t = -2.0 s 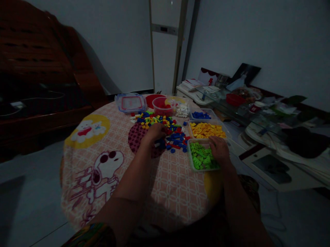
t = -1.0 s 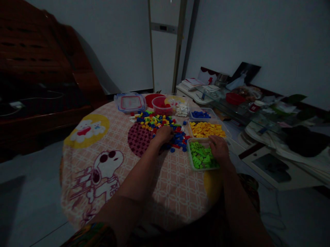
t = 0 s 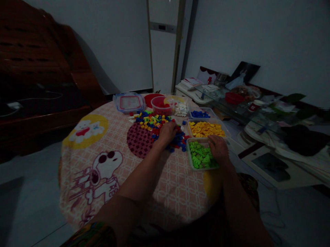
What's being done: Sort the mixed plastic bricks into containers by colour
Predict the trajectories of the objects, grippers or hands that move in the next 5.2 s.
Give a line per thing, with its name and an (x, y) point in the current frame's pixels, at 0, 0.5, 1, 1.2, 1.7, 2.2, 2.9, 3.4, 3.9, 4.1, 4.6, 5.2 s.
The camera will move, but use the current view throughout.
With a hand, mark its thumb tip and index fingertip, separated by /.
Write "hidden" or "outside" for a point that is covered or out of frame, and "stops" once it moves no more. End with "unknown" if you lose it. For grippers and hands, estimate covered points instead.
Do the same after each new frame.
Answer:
small yellow brick: hidden hidden (173, 121) (185, 129) hidden hidden hidden hidden hidden hidden hidden hidden
small yellow brick: hidden hidden hidden hidden hidden hidden (173, 126) (180, 127) hidden hidden hidden hidden
left hand: (176, 130)/(178, 128) (172, 130)/(172, 127) (174, 130)/(174, 125) (184, 133)/(184, 128) (185, 132)/(185, 124) (175, 129)/(177, 129) (173, 130)/(175, 127) (178, 129)/(181, 128) (184, 130)/(185, 124) (180, 130)/(179, 127) stops

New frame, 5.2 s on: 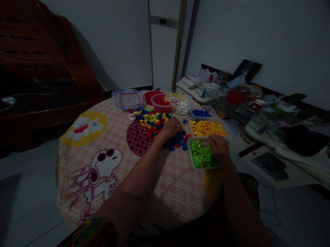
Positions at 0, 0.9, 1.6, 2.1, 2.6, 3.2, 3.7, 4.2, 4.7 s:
small red brick: hidden hidden hidden hidden hidden hidden (164, 125) (168, 124) (173, 118)
left hand: (181, 126)/(180, 128) (169, 125)/(170, 123) (167, 126)/(169, 124) (196, 135)/(197, 136) (189, 131)/(192, 129) (152, 133)/(149, 132) (164, 125)/(164, 122) (167, 126)/(169, 122) (171, 122)/(173, 120)

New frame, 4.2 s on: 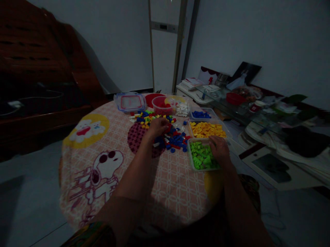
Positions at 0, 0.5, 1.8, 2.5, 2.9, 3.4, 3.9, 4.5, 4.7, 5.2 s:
small red brick: (169, 126) (173, 120) hidden hidden hidden hidden hidden hidden hidden hidden
left hand: (167, 128)/(169, 124) (172, 124)/(173, 122) (169, 116)/(169, 115) (161, 106)/(158, 100) (165, 121)/(164, 122) (161, 127)/(164, 127) (165, 109)/(164, 105) (168, 125)/(168, 124) (175, 137)/(179, 132) (179, 142)/(182, 139)

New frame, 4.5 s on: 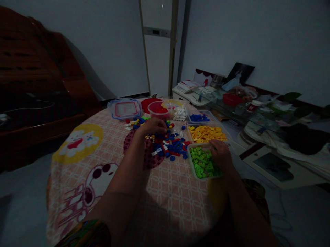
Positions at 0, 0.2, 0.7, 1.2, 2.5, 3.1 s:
left hand: (166, 131)/(166, 130) (174, 144)/(178, 138) (179, 148)/(182, 144) (184, 141)/(187, 138) (170, 124)/(170, 120) (181, 146)/(185, 146)

